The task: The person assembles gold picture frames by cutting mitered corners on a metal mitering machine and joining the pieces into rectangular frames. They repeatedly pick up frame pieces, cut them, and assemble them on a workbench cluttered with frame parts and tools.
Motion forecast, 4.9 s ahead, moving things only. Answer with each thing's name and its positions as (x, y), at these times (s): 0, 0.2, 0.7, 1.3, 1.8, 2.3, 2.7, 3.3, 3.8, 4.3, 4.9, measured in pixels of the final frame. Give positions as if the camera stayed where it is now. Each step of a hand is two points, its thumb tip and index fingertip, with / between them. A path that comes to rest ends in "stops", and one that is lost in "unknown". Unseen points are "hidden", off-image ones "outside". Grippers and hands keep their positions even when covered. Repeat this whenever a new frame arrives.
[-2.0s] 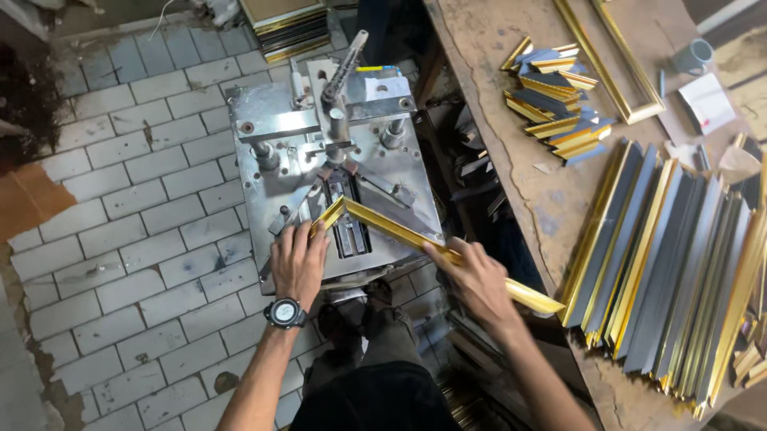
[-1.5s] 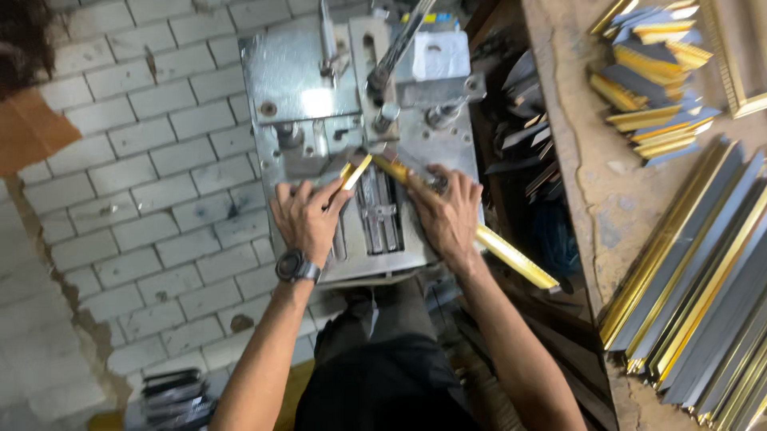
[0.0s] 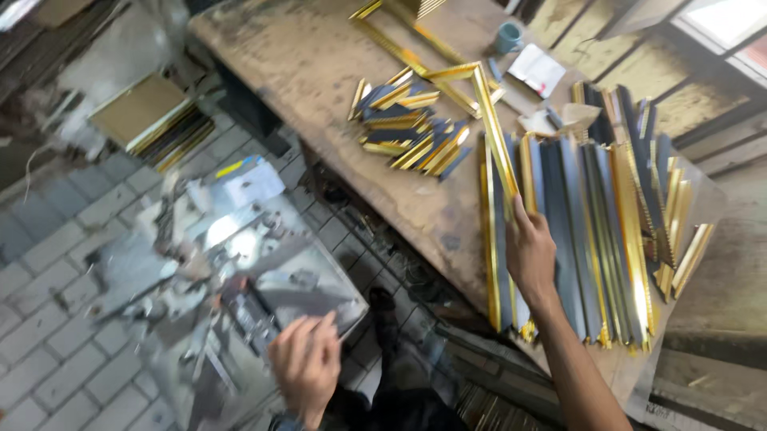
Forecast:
long gold frame strip: (497, 144) (470, 149) (470, 149) (470, 149) (470, 149) (470, 149) (470, 149) (470, 149) (488, 135) (299, 407) (272, 406)
short gold frame strip: (453, 72) (447, 74) (447, 74) (447, 74) (447, 74) (447, 74) (447, 74) (447, 74) (379, 173) (304, 283) (275, 284)
long gold frame strip: hidden hidden hidden (371, 313) (341, 297) (348, 300) (342, 293) (346, 338) (371, 312) outside (203, 407)
short gold frame strip: hidden hidden (384, 161) (242, 338) (232, 317) (235, 315) (230, 309) (238, 352) (249, 407) outside outside
left hand: (325, 327)/(325, 312) (402, 228)/(414, 203) (408, 174)/(408, 160) (245, 358)/(238, 341) (243, 329)/(220, 327) (243, 331)/(231, 335) (234, 327)/(222, 331) (319, 367)/(312, 352) (335, 329)/(335, 294) outside (224, 378)/(215, 353)
right hand: (503, 231)/(508, 207) (520, 196)/(536, 178) (583, 220)/(587, 223) (338, 327)/(317, 307) (292, 299)/(281, 284) (292, 302)/(279, 287) (291, 302)/(279, 279) (427, 213)/(444, 188) (446, 212)/(434, 213) (313, 344)/(299, 305) (301, 319)/(289, 299)

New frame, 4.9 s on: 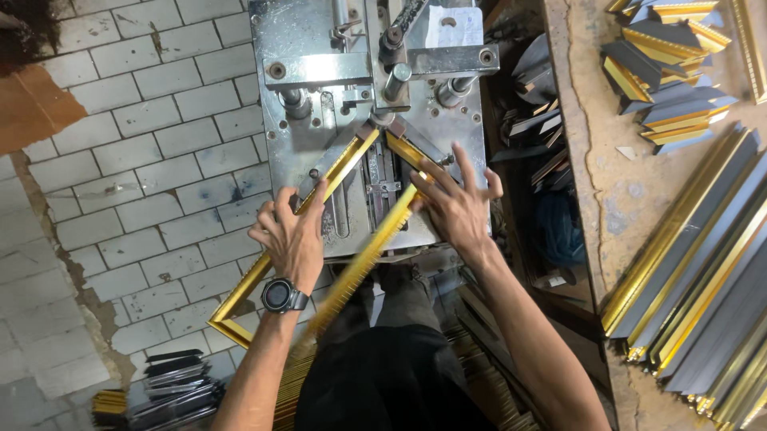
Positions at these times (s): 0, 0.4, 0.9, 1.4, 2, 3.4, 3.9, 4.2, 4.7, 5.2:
long gold frame strip: (360, 266) (355, 248) (362, 238) (340, 270) (139, 354) (282, 236) (313, 240) (493, 158) outside outside
short gold frame strip: (409, 153) (401, 146) (406, 153) (427, 177) hidden (226, 336) (269, 209) (305, 105) outside outside
long gold frame strip: (294, 227) (292, 231) (294, 232) (309, 219) (205, 286) (349, 252) (348, 288) (466, 227) outside outside
short gold frame strip: (235, 335) (232, 332) (231, 329) (214, 314) outside (401, 152) (402, 199) (641, 265) outside outside
left hand: (319, 212)/(325, 185) (349, 181)/(345, 157) (351, 181)/(347, 165) (264, 290)/(232, 297) outside/(28, 226) (348, 179)/(340, 172) (286, 258)/(253, 241) (318, 240)/(292, 220) (360, 223)/(349, 204) (399, 210)/(393, 199)
right hand: (416, 203)/(416, 177) (407, 190)/(429, 151) (405, 188)/(431, 157) (410, 193)/(414, 169) (418, 171)/(425, 138) (401, 193)/(413, 157) (402, 263)/(399, 237) (527, 253)/(539, 243) (692, 93)/(710, 77) (630, 146)/(633, 122)

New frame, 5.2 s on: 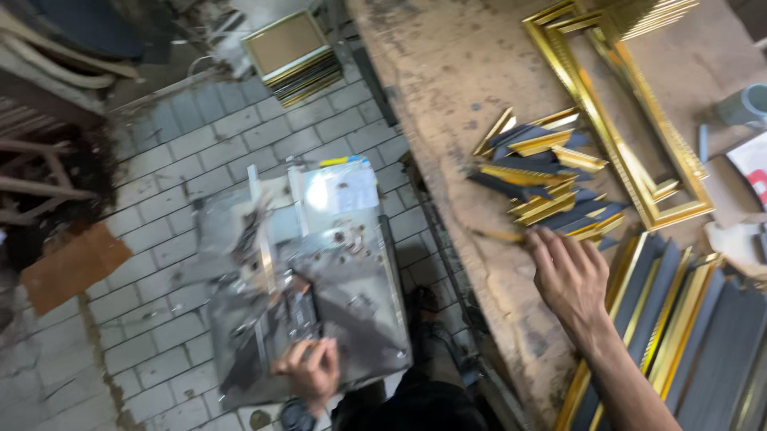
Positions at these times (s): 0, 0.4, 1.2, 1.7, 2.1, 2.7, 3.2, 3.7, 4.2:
short gold frame strip: (501, 236) (367, 396) (321, 331) (295, 295) (311, 274) (309, 279) (310, 279) (361, 262) (615, 83)
long gold frame strip: hidden hidden hidden hidden (403, 316) (398, 321) (397, 323) (450, 314) (628, 200)
left hand: (341, 340)/(329, 334) (366, 411)/(359, 396) (268, 417)/(264, 399) (272, 332)/(265, 314) (301, 293)/(289, 286) (301, 301)/(290, 295) (299, 298)/(290, 292) (291, 355)/(287, 348) (501, 198)/(511, 170)
right hand: (530, 261)/(523, 241) (590, 379)/(615, 373) (223, 423)/(224, 408) (236, 318)/(228, 300) (365, 296)/(361, 279) (349, 291)/(350, 277) (342, 291)/(342, 278) (499, 382)/(495, 358) (624, 299)/(677, 286)

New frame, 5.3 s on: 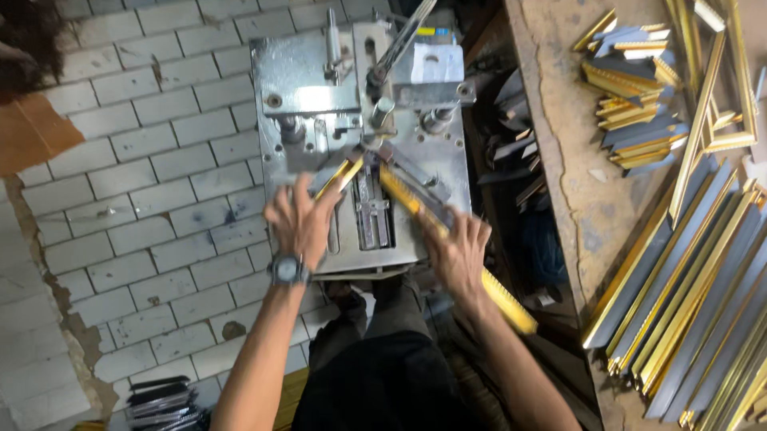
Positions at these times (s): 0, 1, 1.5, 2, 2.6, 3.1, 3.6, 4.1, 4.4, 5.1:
short gold frame strip: (708, 17) (708, 17) (708, 17) (708, 17) (652, 112) (418, 181) (394, 173) (391, 170) (394, 173) (414, 200)
long gold frame strip: (696, 129) (696, 129) (696, 129) (678, 126) (516, 214) (366, 296) (339, 268) (341, 264) (349, 260) (324, 282)
short gold frame strip: (339, 178) (347, 180) (314, 242) (294, 272) (264, 318) (212, 411) (217, 346) (217, 350) (221, 343) (199, 319)
long gold frame strip: (458, 249) (458, 229) (420, 262) (422, 268) (414, 290) (273, 306) (281, 247) (281, 249) (283, 248) (298, 227)
left hand: (338, 209)/(340, 191) (331, 195)/(335, 198) (343, 271)/(347, 253) (381, 264)/(385, 248) (393, 274)/(388, 265) (287, 308)/(271, 283) (322, 219)/(324, 194) (341, 196)/(337, 180) (340, 200)/(335, 187) (214, 337)/(223, 327)
right hand: (422, 227)/(417, 204) (403, 197)/(405, 179) (443, 284)/(458, 262) (649, 174)/(675, 171) (446, 251)/(419, 246) (393, 246)/(405, 198) (406, 213)/(397, 196) (394, 207)/(418, 181) (395, 208)/(417, 181) (392, 209)/(403, 188)

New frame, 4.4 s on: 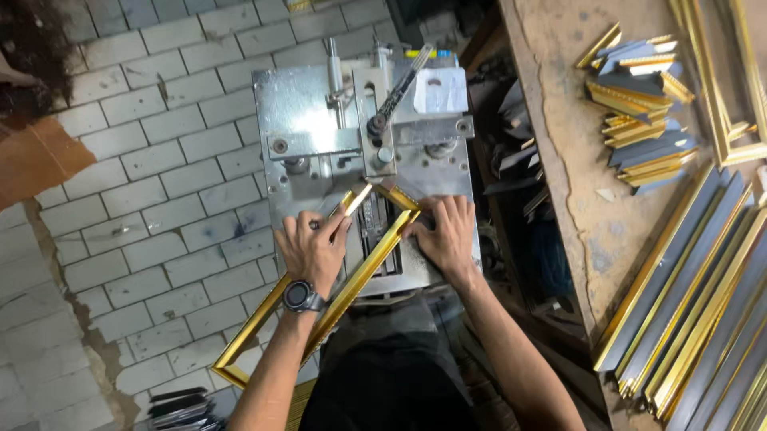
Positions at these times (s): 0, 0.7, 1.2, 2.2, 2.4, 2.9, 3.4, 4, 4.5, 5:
short gold frame strip: (398, 196) (419, 224) outside (232, 379) (231, 375) (386, 193) outside outside hidden hidden
long gold frame strip: (356, 285) (333, 307) (157, 398) (286, 275) (288, 276) (291, 267) (680, 107) (758, 67) stops
short gold frame strip: (234, 376) (214, 345) (318, 257) (397, 193) (396, 197) (401, 201) (717, 268) (766, 173) stops
long gold frame strip: (291, 275) (303, 257) (272, 371) (346, 296) (351, 287) (337, 307) (598, 148) (715, 79) stops
short gold frame strip: hidden hidden hidden hidden hidden hidden hidden (586, 112) (529, 232) (365, 312)
left hand: (346, 224)/(340, 211) (227, 364)/(236, 351) (257, 255)/(263, 253) (347, 219)/(340, 205) (347, 225)/(340, 215) (318, 276)/(291, 232) (333, 251)/(314, 232) (365, 253)/(354, 239) (440, 264)/(426, 241) (369, 305)/(368, 287)
right hand: (401, 230)/(422, 203) (398, 231)/(408, 208) (414, 226)/(420, 185) (401, 230)/(412, 209) (403, 231)/(413, 206) (404, 245)/(400, 223) (616, 230)/(649, 208) (594, 140)/(601, 114) (553, 238)/(553, 229) (726, 297)/(754, 309)

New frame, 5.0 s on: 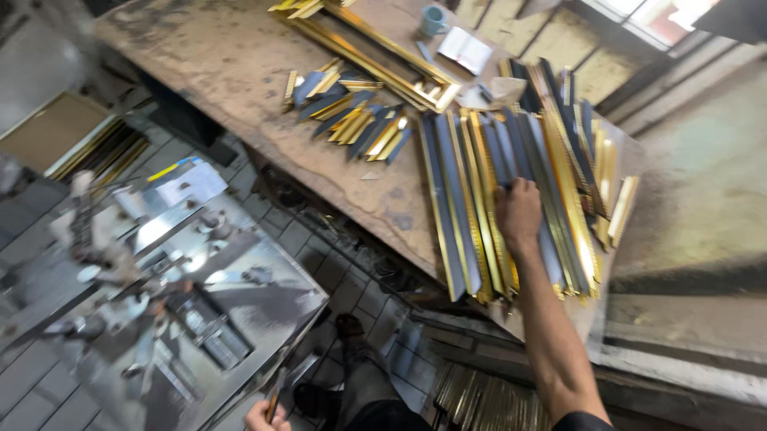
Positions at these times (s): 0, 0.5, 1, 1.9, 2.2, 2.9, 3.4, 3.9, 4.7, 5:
short gold frame strip: (273, 403) (195, 344) (183, 317) (185, 320) (184, 320) (295, 125) (421, 63) stops
long gold frame strip: (509, 198) (377, 286) (321, 299) (299, 290) (299, 292) (386, 178) (457, 144) stops
short gold frame strip: hidden hidden hidden hidden hidden hidden hidden (260, 290) (185, 321) (178, 320)
long gold frame strip: hidden hidden hidden hidden hidden hidden hidden (499, 179) (299, 289) (299, 289)
left hand: (275, 395)/(263, 380) (203, 365)/(185, 355) (188, 333)/(172, 331) (191, 338)/(174, 337) (188, 337)/(172, 335) (258, 381)/(248, 371) (362, 170)/(351, 157) (264, 294)/(248, 292) (198, 334)/(168, 332) (192, 332)/(153, 332)
right hand: (495, 184)/(514, 179) (358, 279)/(341, 269) (296, 319)/(276, 303) (244, 299)/(231, 285) (244, 297)/(227, 283) (434, 249)/(431, 230) (480, 203)/(498, 193) (481, 205)/(489, 180) (248, 298)/(234, 284) (245, 298)/(237, 286)

